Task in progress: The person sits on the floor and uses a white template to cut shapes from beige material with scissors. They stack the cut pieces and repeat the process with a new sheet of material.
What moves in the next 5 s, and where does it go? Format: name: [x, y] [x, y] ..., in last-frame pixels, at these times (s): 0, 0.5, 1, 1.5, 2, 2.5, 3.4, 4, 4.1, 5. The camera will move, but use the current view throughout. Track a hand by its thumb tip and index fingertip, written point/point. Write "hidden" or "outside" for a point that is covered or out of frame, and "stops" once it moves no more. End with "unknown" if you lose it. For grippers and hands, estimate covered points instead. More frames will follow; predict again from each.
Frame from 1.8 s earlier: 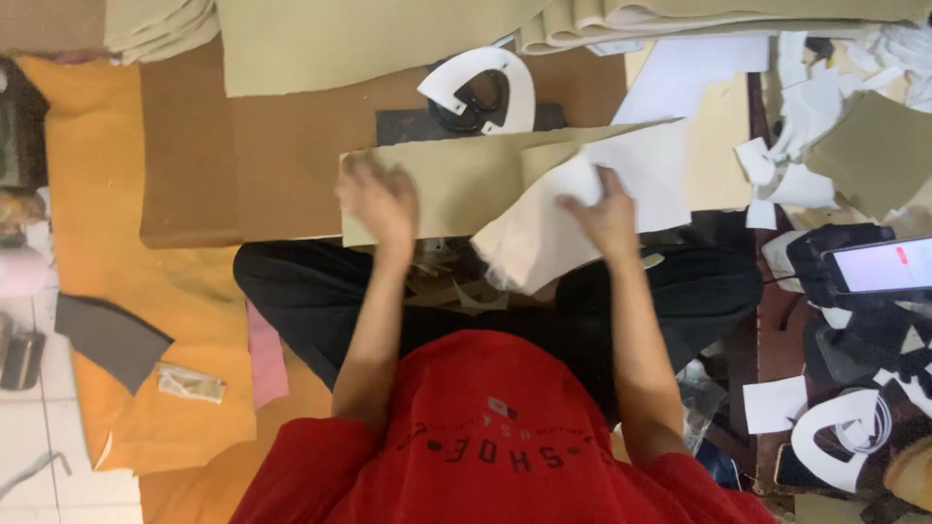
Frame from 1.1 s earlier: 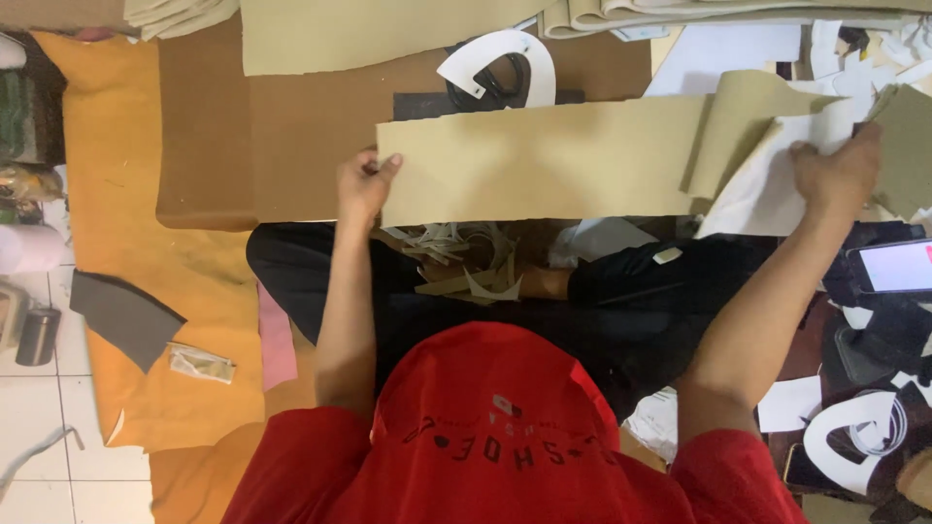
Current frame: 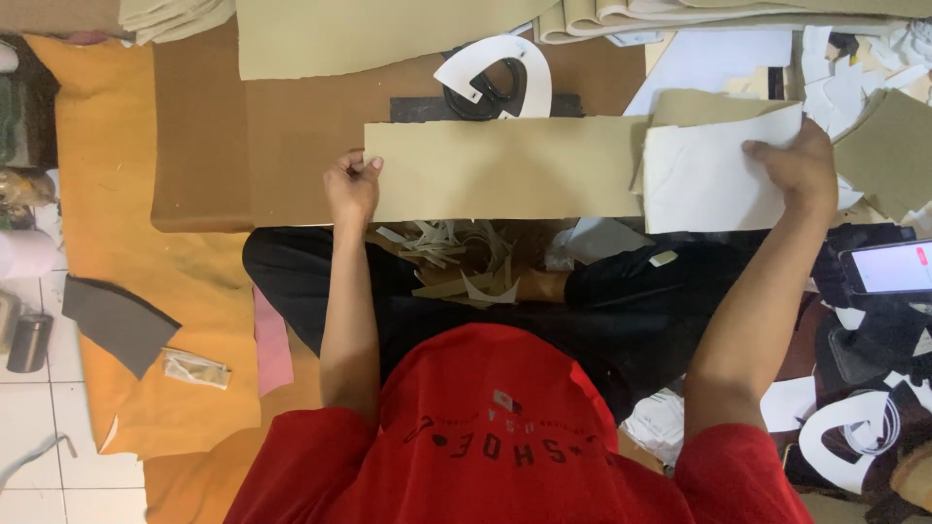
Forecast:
long beige strip with white backing: [582, 169] [617, 170] [627, 167] [632, 173] [632, 173] [632, 173] [632, 173] [632, 173] [632, 173] [887, 192]
long beige strip with white backing: [437, 22] [437, 22] [437, 22] [437, 22] outside outside [606, 151] [597, 170] [595, 171] [678, 165]
left hand: [378, 159]/[371, 156] [395, 169]/[378, 158] [392, 170]/[363, 152] [251, 56]/[235, 79] [243, 46]/[232, 52] outside [377, 178]/[376, 179] [369, 177]/[371, 185] [370, 179]/[366, 178] [420, 171]/[403, 159]
right hand: [746, 144]/[774, 121] [834, 108]/[901, 92] [878, 36]/outside [621, 39]/[609, 44] [566, 7]/[573, 34] outside [609, 174]/[636, 167] [597, 184]/[625, 173] [597, 185]/[623, 173] [821, 128]/[834, 114]

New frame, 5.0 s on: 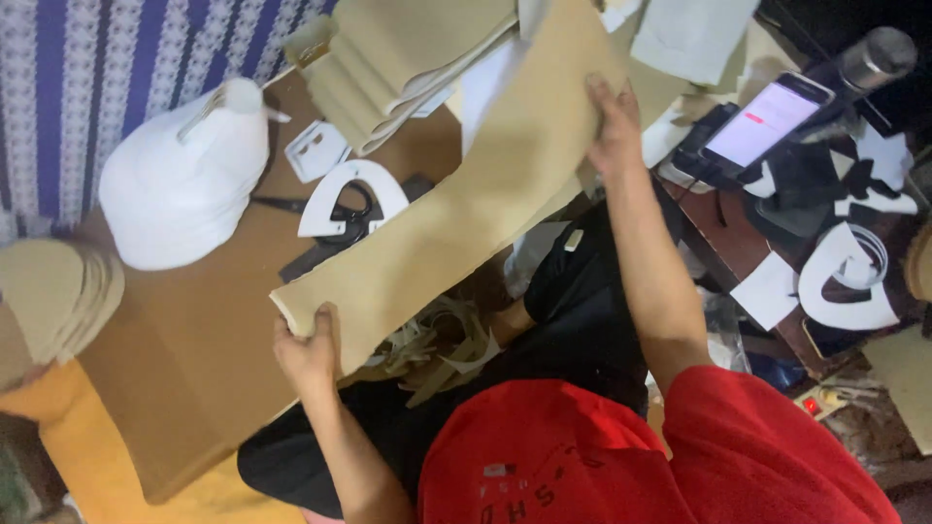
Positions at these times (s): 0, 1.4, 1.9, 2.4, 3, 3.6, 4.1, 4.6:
long beige strip with white backing: [495, 182] [622, 77] [623, 77] [592, 121] [522, 170] [452, 225] [428, 241] [426, 244]
white U-shaped template: [352, 196] [352, 196] [352, 196] [352, 196] [352, 196] [352, 196] [332, 192] [330, 316]
left hand: [322, 308]/[306, 307] [491, 187]/[476, 180] [501, 192]/[485, 173] [503, 194]/[482, 165] [383, 272]/[377, 257] [287, 328]/[292, 330] [295, 348]/[305, 347] [291, 344]/[305, 352]

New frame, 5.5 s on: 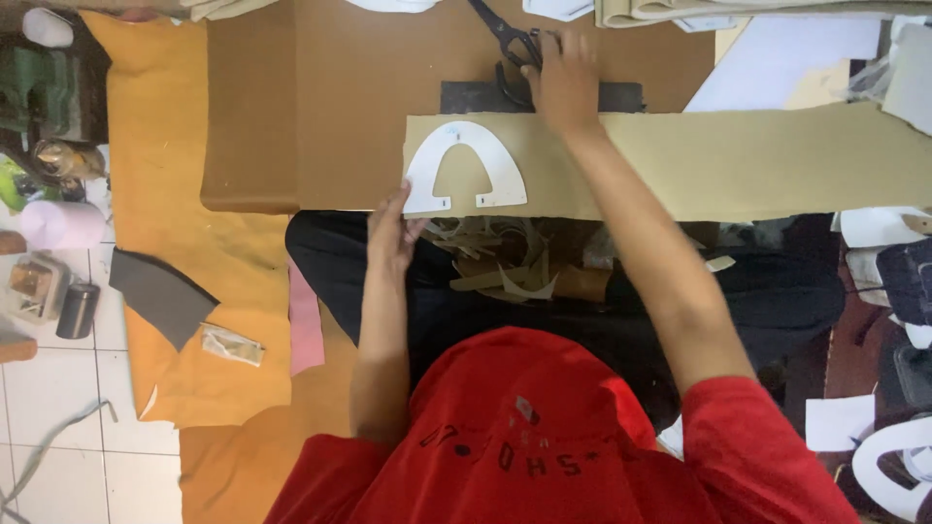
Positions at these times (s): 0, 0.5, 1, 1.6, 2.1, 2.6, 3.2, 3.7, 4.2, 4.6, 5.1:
white U-shaped template: [463, 166] [459, 166] [459, 166] [461, 168] [460, 168] [461, 168] [459, 167] [456, 166] [480, 177] [493, 187] [432, 167]
black scissors: [513, 44] [557, 40] [571, 274] [546, 264] [539, 248] [538, 221] [529, 194] [521, 171] [566, 123] [625, 160] [599, 226]
rounded beige cut piece: hidden hidden hidden hidden hidden hidden hidden hidden [477, 174] [491, 181] [435, 156]
left hand: [412, 184]/[412, 186] [467, 196]/[465, 196] [502, 184]/[497, 198] [502, 183]/[498, 195] [503, 182]/[495, 201] [504, 183]/[496, 197] [502, 185]/[495, 197] [498, 182]/[495, 197] [512, 220]/[496, 198] [447, 150]/[452, 140] [379, 131]/[382, 118]
right hand: [528, 69]/[542, 42] [558, 55]/[593, 42] [567, 286]/[569, 306] [537, 274]/[541, 307] [532, 252]/[528, 292] [539, 223]/[531, 259] [521, 193]/[525, 236] [510, 164]/[521, 212] [486, 162]/[523, 144] [529, 185]/[560, 148] [603, 271]/[550, 241]

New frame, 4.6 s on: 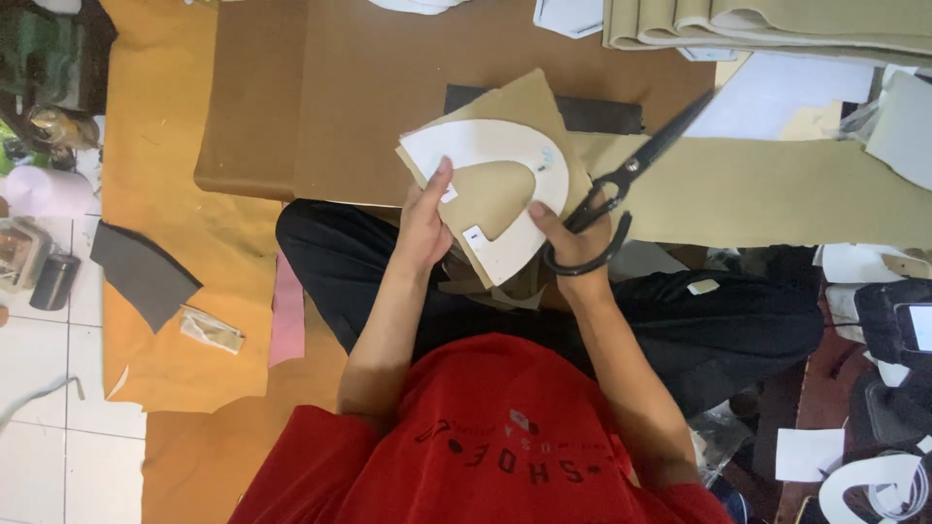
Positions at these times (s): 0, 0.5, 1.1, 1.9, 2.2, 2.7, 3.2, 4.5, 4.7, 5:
white U-shaped template: [492, 192] [434, 167] [447, 187] [455, 211] [466, 221] [458, 247] [465, 275] [502, 183] [498, 169] [466, 153]
black scissors: [623, 178] [593, 241] [557, 257] [557, 292] [553, 295] [551, 308] [554, 310] [632, 177] [588, 162] [603, 150]
rounded beige cut piece: [491, 186] [438, 157] [450, 172] [461, 208] [469, 219] [459, 247] [464, 273] [498, 176] [479, 164] [440, 145]
left hand: [451, 152]/[456, 143] [385, 126]/[389, 114] [394, 154]/[396, 128] [431, 162]/[433, 155] [456, 179]/[454, 190] [478, 216]/[441, 242] [494, 247]/[452, 265] [464, 210]/[486, 178] [442, 179]/[467, 163] [404, 167]/[438, 150]
right hand: [528, 194]/[561, 160] [594, 284]/[544, 252] [544, 306]/[520, 269] [558, 347]/[537, 318] [553, 352]/[544, 325] [553, 362]/[545, 340] [568, 365]/[534, 342] [545, 180]/[576, 186] [549, 167]/[559, 174] [548, 156]/[563, 166]

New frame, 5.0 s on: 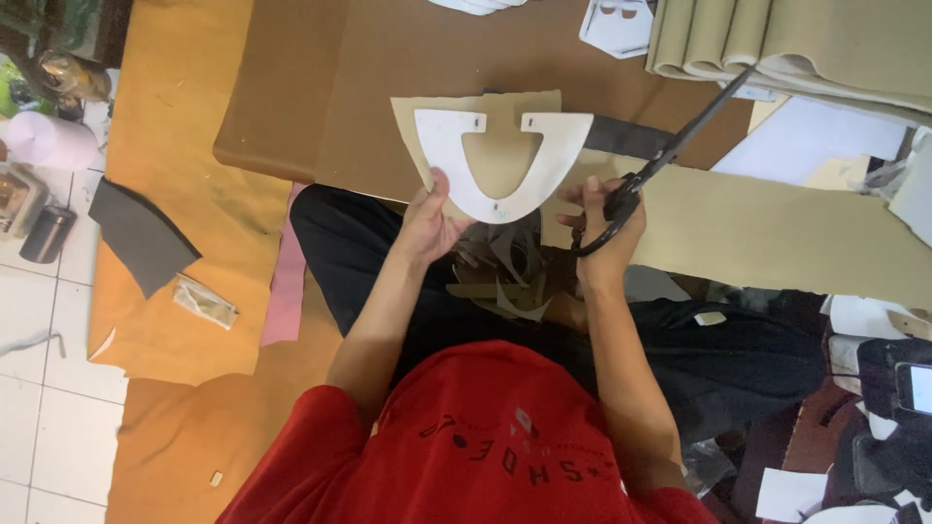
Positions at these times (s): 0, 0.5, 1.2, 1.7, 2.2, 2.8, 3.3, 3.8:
white U-shaped template: [499, 160] [569, 137] [558, 148] [552, 153] [581, 143] [589, 194] stops
black scissors: [644, 178] [665, 163] [619, 138] [615, 146] [667, 153] [664, 179] stops
rounded beige cut piece: [475, 148] [424, 111] outside outside hidden hidden hidden hidden
left hand: [436, 166]/[470, 153] [414, 128]/[429, 116] outside outside [509, 176]/[512, 175] [537, 193]/[523, 179] [546, 195]/[533, 174] [541, 188]/[527, 164]
right hand: [586, 176]/[599, 187] [602, 156]/[630, 167] [600, 161]/[624, 169] [595, 168]/[621, 171] [627, 151]/[647, 159] [633, 199]/[658, 209] stops

